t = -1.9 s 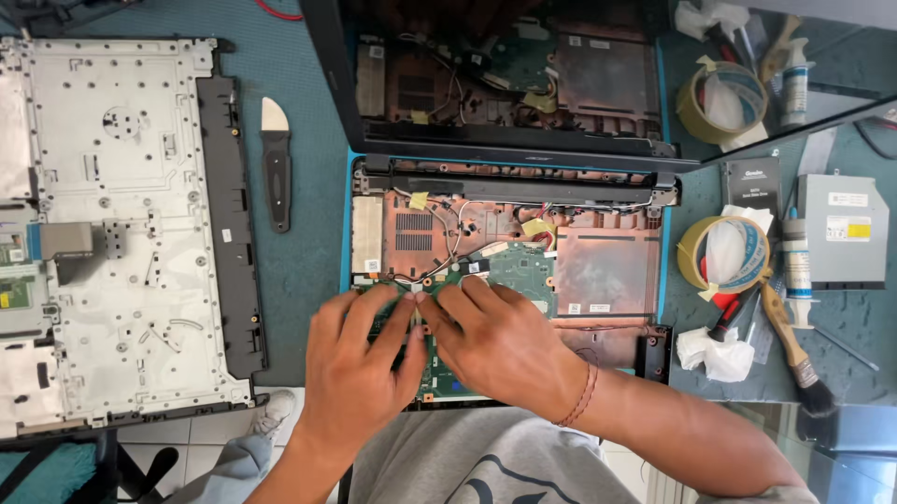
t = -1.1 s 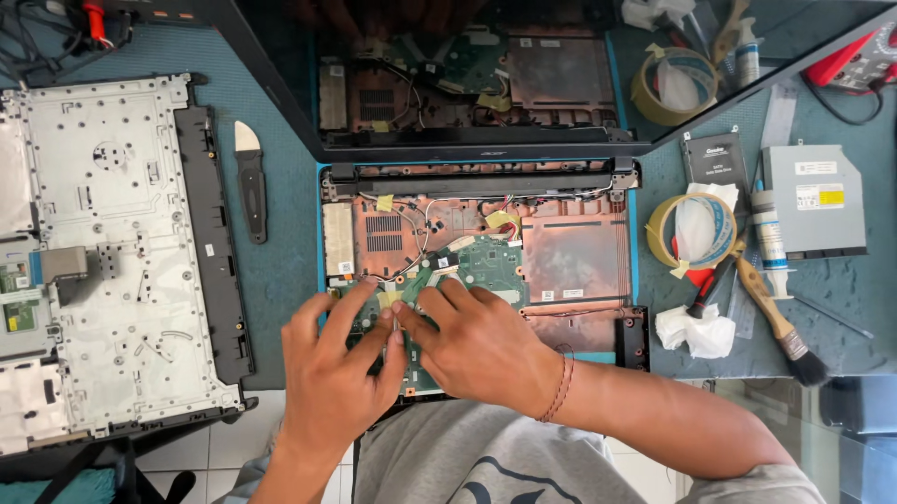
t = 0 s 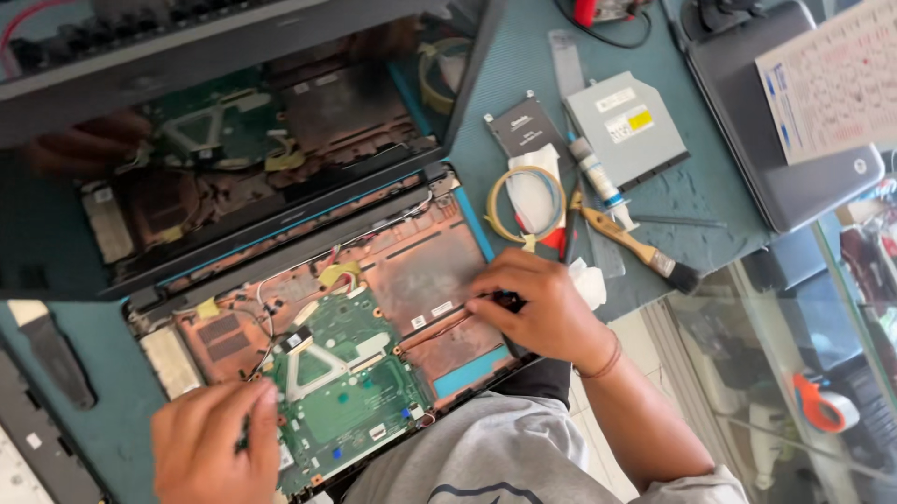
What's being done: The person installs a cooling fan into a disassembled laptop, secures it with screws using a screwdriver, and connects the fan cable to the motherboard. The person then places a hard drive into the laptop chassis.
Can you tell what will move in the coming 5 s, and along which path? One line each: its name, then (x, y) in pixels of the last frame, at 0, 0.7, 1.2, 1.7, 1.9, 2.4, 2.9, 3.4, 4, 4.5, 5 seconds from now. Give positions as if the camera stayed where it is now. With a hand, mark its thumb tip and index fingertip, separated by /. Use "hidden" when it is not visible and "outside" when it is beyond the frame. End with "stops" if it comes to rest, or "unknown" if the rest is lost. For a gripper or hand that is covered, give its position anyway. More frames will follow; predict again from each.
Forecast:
silver cooling fan with yellow sticker: hidden hidden hidden (502, 113) (507, 214) (480, 226) (499, 273) (426, 305) (335, 361) (360, 421) (206, 375)
left hand: (272, 393)/(265, 381) (468, 381)/(467, 338) (448, 355)/(446, 320) (449, 258)/(443, 222) (485, 234)/(463, 195) (466, 236)/(457, 220) (490, 301)/(488, 300) (381, 327)/(401, 314) (292, 392)/(312, 379) (318, 446)/(349, 415) (146, 422)/(148, 424)
right hand: (468, 302)/(467, 294) (496, 202)/(498, 210) (424, 116)/(429, 101) (501, 96)/(511, 89) (501, 213)/(500, 180) (568, 207)/(571, 196) (551, 214)/(558, 201) (443, 301)/(428, 263) (344, 346)/(322, 338) (361, 418)/(373, 396) (204, 357)/(218, 357)

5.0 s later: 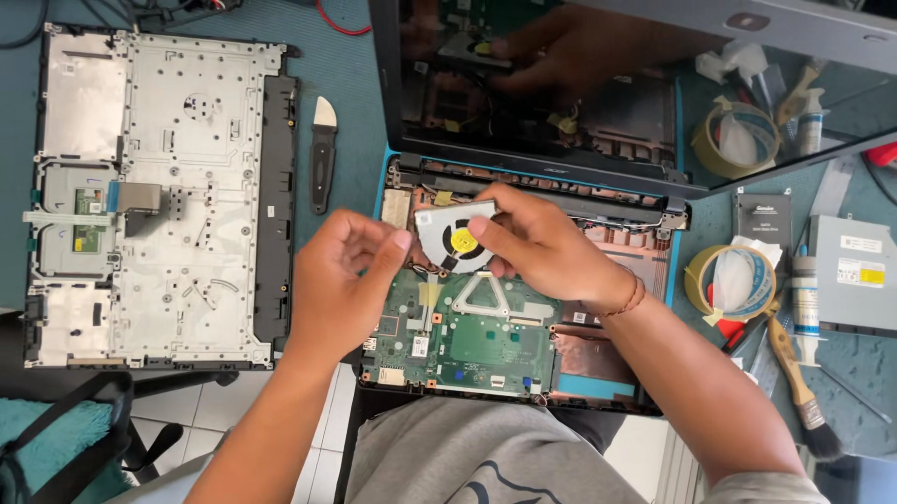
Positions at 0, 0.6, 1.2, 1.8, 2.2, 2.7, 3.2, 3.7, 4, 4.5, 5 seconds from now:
silver cooling fan with yellow sticker: (457, 237) (423, 224) (406, 223) (416, 226) (439, 226) (443, 224) (443, 224) (437, 227) stops
left hand: (403, 237)/(390, 239) (403, 236)/(391, 193) (387, 237)/(390, 192) (399, 239)/(403, 199) (420, 238)/(422, 200) (433, 245)/(420, 204) (417, 236)/(419, 208) (409, 239)/(414, 222) (410, 243)/(414, 233) (409, 247)/(417, 239) (409, 245)/(416, 242)
right hand: (475, 223)/(469, 230) (445, 237)/(445, 186) (491, 215)/(464, 219) (454, 215)/(464, 221) (477, 200)/(465, 207) (459, 253)/(458, 199) (449, 262)/(456, 195) (451, 268)/(456, 200) (446, 272)/(453, 202) stops

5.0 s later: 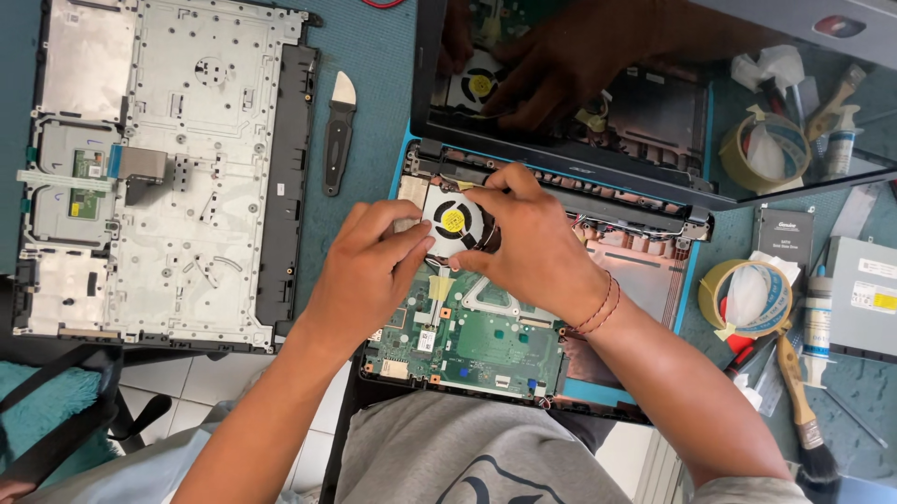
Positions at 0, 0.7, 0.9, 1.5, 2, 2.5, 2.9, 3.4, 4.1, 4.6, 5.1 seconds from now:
silver cooling fan with yellow sticker: (451, 221) (450, 221) (452, 221) (462, 223) (474, 227) stops
open disassembled laptop: (544, 241) (544, 241) (544, 241) (544, 241) (537, 241) (542, 239) (531, 237) (520, 236) (561, 242) (527, 235) (520, 232)
black and red screwdriver: (747, 351) (747, 351) (747, 351) (747, 351) (747, 351) (747, 351) (747, 351) (747, 351) (742, 350) (738, 349) (723, 364)
roll of yellowish tape: (744, 298) (744, 298) (744, 298) (744, 298) (744, 298) (787, 283) (820, 271) (806, 262) (792, 259) stops
left hand: (425, 236)/(432, 234) (416, 229)/(414, 201) (424, 229)/(407, 184) (417, 232)/(445, 213) (387, 266)/(380, 265) (396, 228)/(394, 236) (372, 216)/(366, 227) (377, 217)/(368, 203) (730, 302)/(729, 282) (698, 304)/(702, 283) (793, 342)/(792, 303)
right hand: (458, 262)/(467, 194) (460, 258)/(466, 195) (461, 256)/(466, 193) (536, 269)/(534, 227) (736, 246)/(755, 218) (734, 216)/(745, 232) (726, 216)/(745, 237) (713, 221)/(725, 237) (761, 239)/(763, 234) (816, 339)/(819, 334) (781, 359)/(813, 327)

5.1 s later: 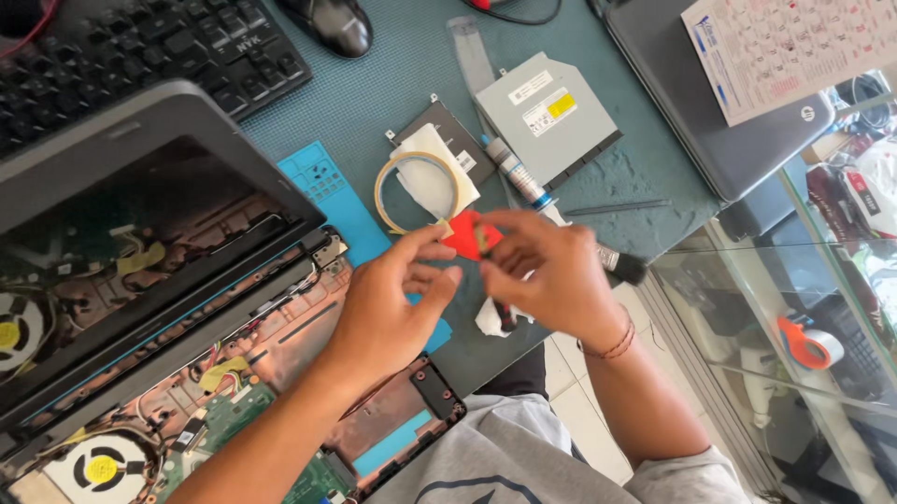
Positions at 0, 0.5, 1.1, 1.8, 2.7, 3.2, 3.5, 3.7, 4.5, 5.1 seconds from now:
black and red screwdriver: (493, 280) (459, 258) hidden hidden (385, 216) (387, 244) (389, 248) (387, 243) hidden hidden
left hand: (454, 273)/(445, 226) (428, 258)/(410, 220) (364, 288)/(358, 289) (374, 286)/(368, 284) (358, 282)/(371, 256) (346, 286)/(351, 274) (346, 285)/(349, 275) (342, 293)/(346, 288) (349, 323)/(352, 320) (333, 328)/(337, 325)
right hand: (483, 274)/(481, 225) (436, 268)/(420, 245) (339, 169)/(346, 156) (315, 156)/(320, 171) (368, 258)/(381, 246) (360, 275)/(361, 275) (358, 281)/(355, 282) (349, 286)/(339, 282) (341, 164)/(356, 149) (328, 162)/(350, 161)

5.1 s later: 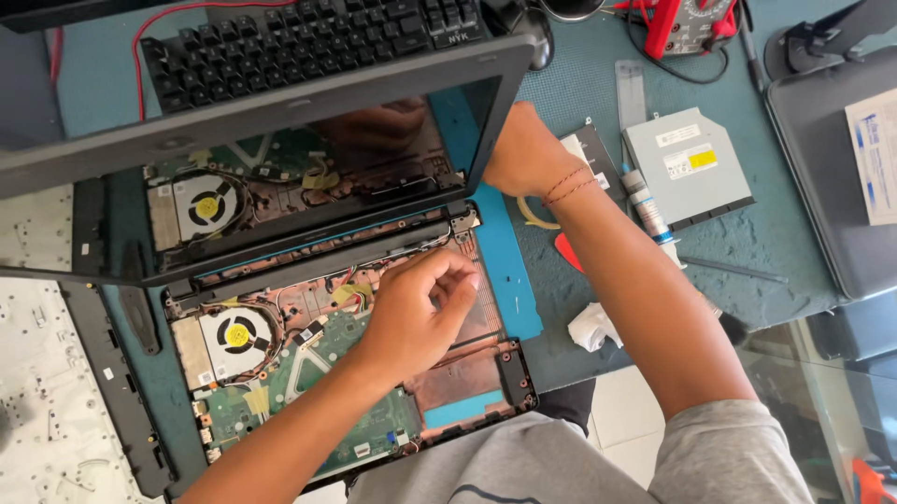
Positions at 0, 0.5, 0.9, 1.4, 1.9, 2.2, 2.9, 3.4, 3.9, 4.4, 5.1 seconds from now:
black and red screwdriver: hidden (534, 266) (525, 290) (545, 289) (532, 314) (535, 314) (524, 275) (465, 274) (396, 412) (349, 420) (368, 412)
left hand: (477, 276)/(478, 276) (506, 279)/(519, 275) (507, 286)/(508, 281) (504, 292)/(506, 284) (491, 295)/(509, 288) (492, 290)/(510, 286) (476, 278)/(479, 277) (428, 291)/(433, 282) (323, 435)/(332, 425) (311, 427)/(310, 419) (314, 440)/(323, 428)
right hand: (483, 149)/(506, 152) (508, 288)/(517, 297) (500, 300)/(507, 310) (507, 290)/(512, 298) (521, 297)/(504, 313) (525, 298)/(507, 311) (514, 278)/(519, 271) (437, 278)/(439, 288) (367, 403)/(346, 412) (332, 430)/(313, 416) (352, 427)/(335, 410)

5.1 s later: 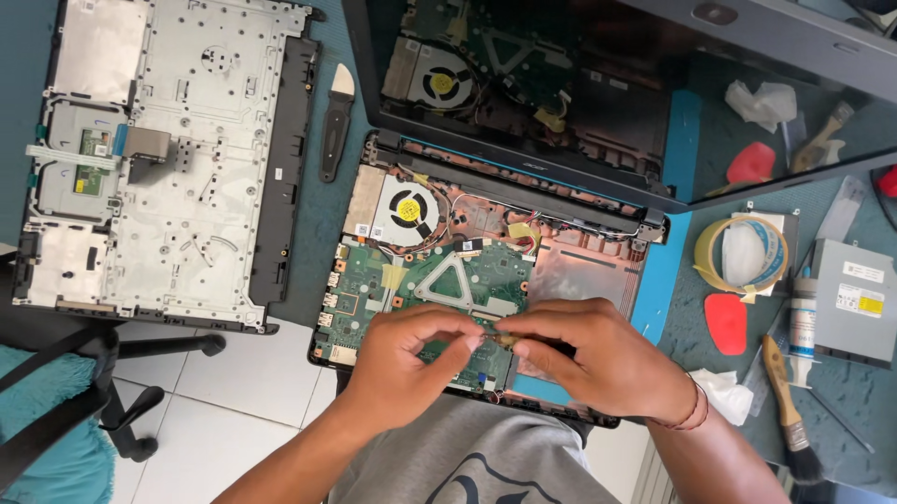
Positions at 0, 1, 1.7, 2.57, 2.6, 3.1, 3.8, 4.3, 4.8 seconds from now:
black and red screwdriver: (533, 343) (533, 296) (453, 184) (448, 190) (447, 190) (439, 206) (432, 212) (439, 206) (439, 207)
left hand: (475, 338)/(481, 333) (445, 321)/(450, 310) (420, 214)/(446, 170) (428, 209)/(435, 208) (428, 208)/(434, 208) (428, 217)/(440, 213) (402, 214)/(440, 204) (405, 240)/(433, 197) (406, 239)/(424, 191)
right hand: (516, 347)/(493, 324) (522, 300)/(529, 281) (454, 185)/(459, 173) (437, 194)/(443, 184) (437, 194)/(442, 184) (425, 215)/(458, 192) (445, 215)/(463, 204) (455, 213)/(449, 188) (455, 221)/(450, 182)

